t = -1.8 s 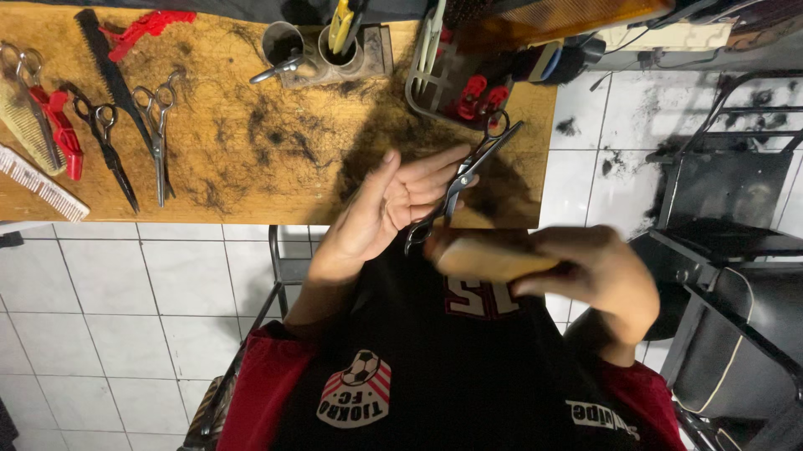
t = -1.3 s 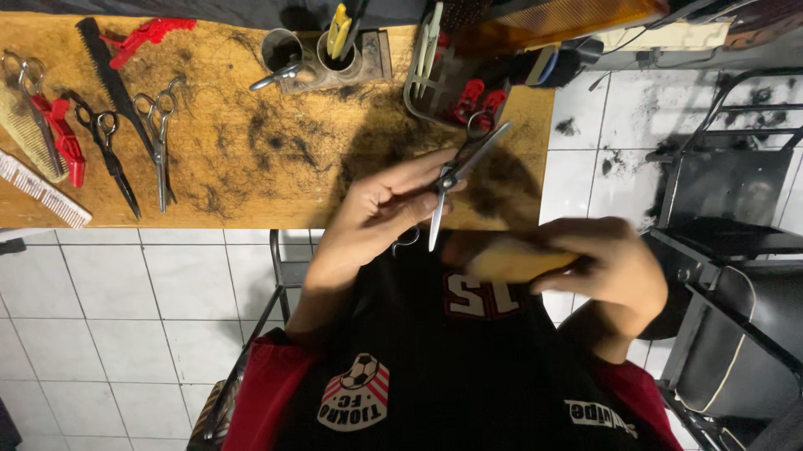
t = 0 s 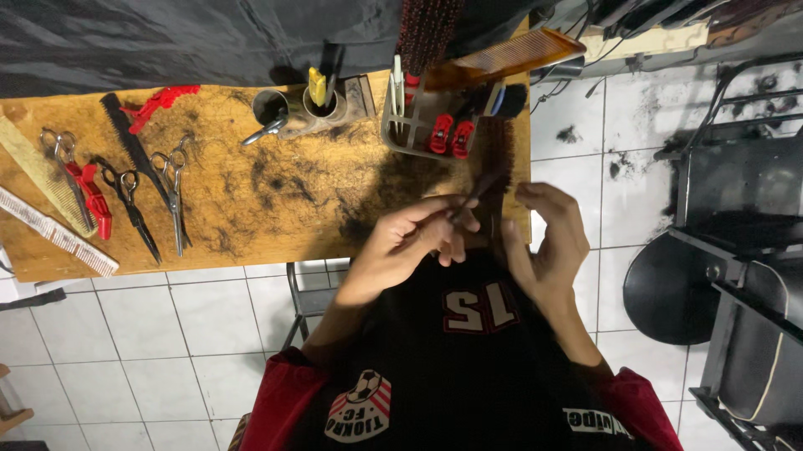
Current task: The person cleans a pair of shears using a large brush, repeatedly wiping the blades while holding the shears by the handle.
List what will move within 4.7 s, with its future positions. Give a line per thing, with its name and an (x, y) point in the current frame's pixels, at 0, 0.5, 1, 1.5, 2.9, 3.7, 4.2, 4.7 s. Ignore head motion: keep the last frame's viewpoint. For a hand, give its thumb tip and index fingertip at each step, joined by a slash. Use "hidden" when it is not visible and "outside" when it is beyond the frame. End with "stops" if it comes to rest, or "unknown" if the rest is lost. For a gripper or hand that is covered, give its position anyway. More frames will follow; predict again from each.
dark steel shears: (457, 213) (459, 222) (468, 224) (485, 205) (459, 227) (488, 203) (471, 213) (485, 208)
left hand: (445, 226)/(467, 204) (463, 225)/(470, 209) (460, 221)/(470, 205) (415, 232)/(392, 140) (417, 216)/(418, 190) (428, 220)/(412, 177) (424, 219)/(418, 199) (413, 203)/(404, 182)
right hand: (510, 214)/(523, 192) (461, 248)/(486, 207) (466, 243)/(477, 210) (504, 225)/(510, 192) (485, 252)/(479, 209) (506, 226)/(507, 197) (498, 241)/(493, 203) (511, 234)/(517, 201)

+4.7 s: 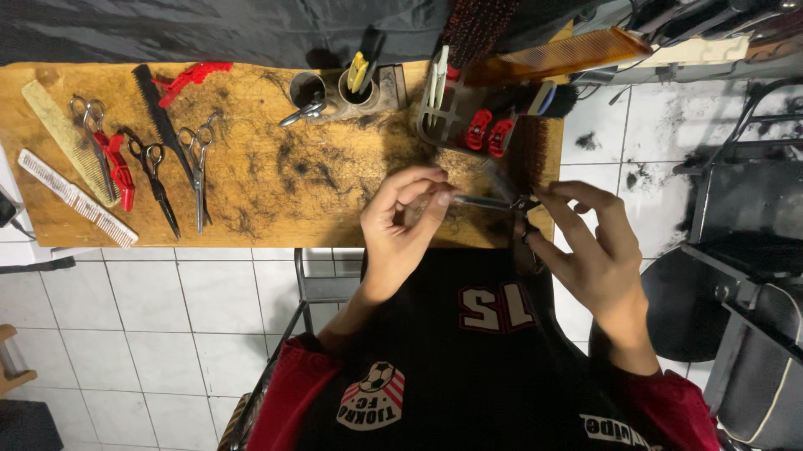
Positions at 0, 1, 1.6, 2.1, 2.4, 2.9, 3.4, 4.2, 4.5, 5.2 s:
dark steel shears: (517, 205) (484, 225) (498, 223) (489, 223) (487, 221) (521, 213) (506, 209) (506, 202) (503, 203) (510, 200)
left hand: (442, 195)/(435, 172) (437, 196)/(439, 180) (439, 191)/(444, 173) (435, 197)/(443, 185) (430, 187)/(440, 178) (439, 184)/(446, 170) (457, 213)/(461, 203) (452, 218)/(450, 181) (450, 203)/(452, 186) (442, 202)/(437, 172)
right hand: (540, 234)/(551, 200) (507, 253)/(505, 210) (518, 248)/(518, 217) (512, 253)/(509, 209) (511, 253)/(510, 209) (533, 228)/(540, 202) (520, 231)/(535, 196) (531, 227)/(535, 195) (524, 229)/(530, 195) (535, 216)/(533, 198)

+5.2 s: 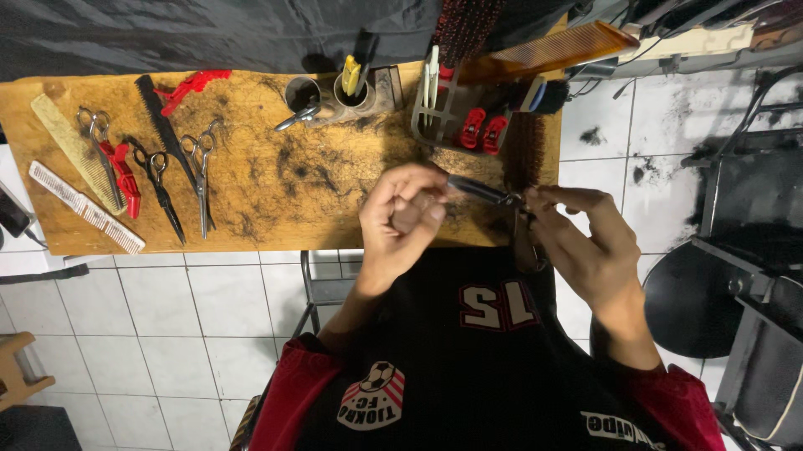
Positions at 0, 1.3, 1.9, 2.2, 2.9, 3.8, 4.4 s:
dark steel shears: (508, 199) (495, 200) (492, 203) (506, 194) (468, 242) (432, 149) (606, 154)
large wooden brush: (524, 160) (524, 160) (524, 160) (524, 160) (524, 160) (535, 176) (552, 176)
left hand: (440, 203)/(433, 173) (440, 208)/(429, 172) (441, 199)/(434, 180) (427, 198)/(419, 190) (474, 227)/(473, 219) (439, 143)/(427, 120) (441, 158)/(413, 115)
right hand: (534, 215)/(531, 197) (524, 222)/(519, 197) (519, 229)/(523, 201) (530, 220)/(538, 193) (517, 292)/(488, 247) (527, 203)/(555, 176) (533, 216)/(552, 191)

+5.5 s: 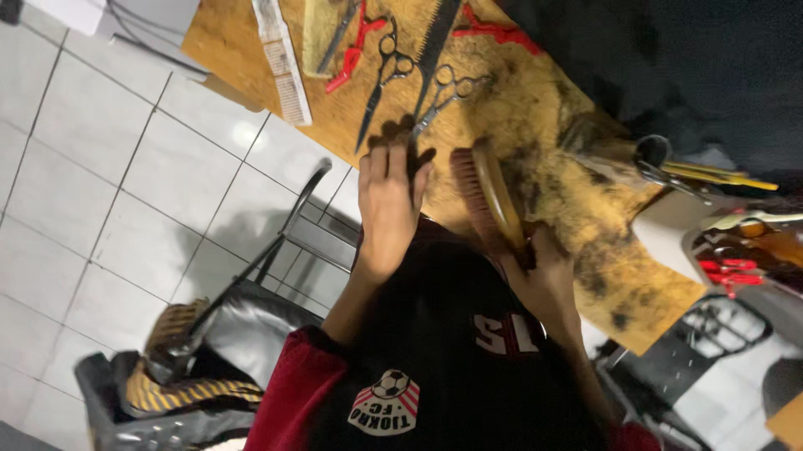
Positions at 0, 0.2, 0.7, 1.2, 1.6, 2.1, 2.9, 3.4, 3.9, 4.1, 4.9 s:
large wooden brush: (489, 200) (491, 193) (616, 212) (689, 242) (707, 280) (515, 304) (637, 223) (587, 218) (624, 212) (588, 233) (596, 215)
silver thinning shears: (424, 121) (424, 121) (494, 178) (534, 259) (548, 228) (554, 226) (536, 248) (526, 218) (549, 238) (541, 207) (578, 258)
left hand: (427, 166)/(406, 145) (421, 170)/(421, 148) (479, 196)/(478, 184) (511, 255)/(520, 237) (541, 241)/(556, 227) (538, 229)/(564, 226) (522, 248)/(555, 226) (507, 204)/(542, 204) (528, 210)/(569, 212) (529, 190)/(566, 187) (560, 232)/(617, 225)
right hand: (501, 246)/(518, 226) (495, 246)/(509, 226) (566, 249)/(581, 229) (578, 272)/(581, 260) (578, 273)/(587, 263) (525, 347)/(543, 315) (608, 269)/(644, 253) (590, 271)/(609, 252) (601, 262)/(644, 246) (574, 295)/(595, 265) (566, 275)/(590, 246)

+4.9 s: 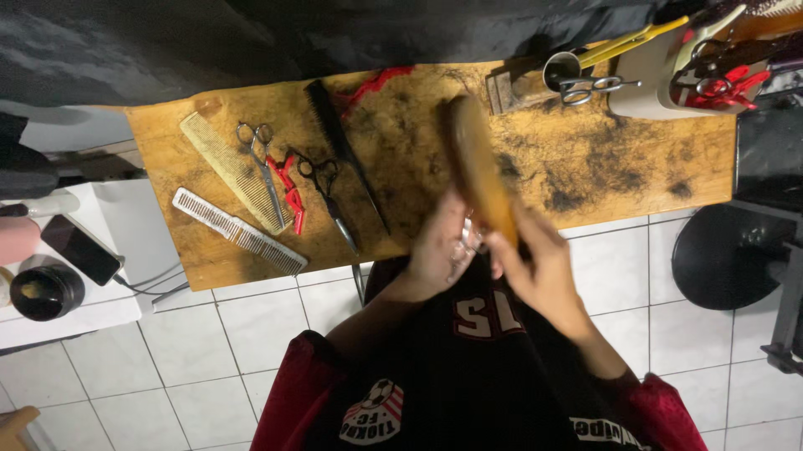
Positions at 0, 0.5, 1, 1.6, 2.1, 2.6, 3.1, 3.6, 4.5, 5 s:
large wooden brush: (481, 173) (474, 213) (462, 234) (460, 207) (454, 240) (481, 217) (507, 198) (532, 174) (508, 164) (500, 175)
silver thinning shears: (467, 229) (453, 195) (459, 191) (441, 198) (424, 173) (434, 187) (463, 198) (485, 209) (483, 213) (474, 214)
left hand: (445, 213)/(487, 181) (408, 177)/(445, 147) (399, 186)/(448, 135) (413, 195)/(437, 147) (379, 181)/(402, 132) (397, 175)/(433, 139) (466, 210)/(469, 183) (491, 216)/(503, 179) (472, 215)/(489, 172) (469, 208)/(481, 173)
right hand: (490, 236)/(499, 198) (497, 270)/(503, 222) (491, 286)/(497, 238) (484, 262)/(495, 215) (487, 292)/(488, 242) (507, 278)/(511, 224) (526, 266)/(532, 216) (541, 252)/(554, 197) (514, 230)/(534, 181) (517, 231)/(532, 186)

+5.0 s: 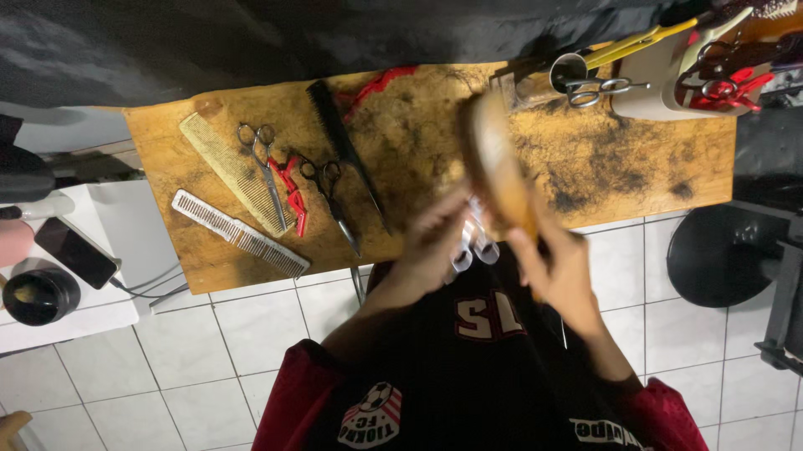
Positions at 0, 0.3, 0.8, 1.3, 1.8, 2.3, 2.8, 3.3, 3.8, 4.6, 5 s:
large wooden brush: (499, 173) (512, 195) (486, 182) (506, 154) (505, 148) (481, 171) (464, 191) (462, 206) (453, 229) (535, 140) (516, 203)
silver thinning shears: (474, 213) (435, 193) (458, 217) (474, 221) (479, 225) (464, 217) (453, 215) (449, 198) (450, 191) (480, 226) (463, 199)
left hand: (469, 207)/(481, 172) (427, 184)/(439, 150) (444, 183)/(469, 198) (441, 191)/(488, 160) (440, 192)/(498, 170) (423, 179)/(484, 155) (411, 175)/(455, 133) (398, 167)/(450, 124) (400, 162)/(450, 124) (453, 207)/(491, 172) (446, 184)/(464, 148)
right hand: (517, 230)/(532, 184) (536, 261)/(540, 208) (511, 249)/(516, 200) (514, 220)/(536, 174) (518, 210)/(540, 165) (500, 228)/(520, 176) (489, 249)/(500, 205) (497, 265)/(501, 220) (496, 281)/(493, 234) (530, 210)/(551, 169) (493, 254)/(507, 227)

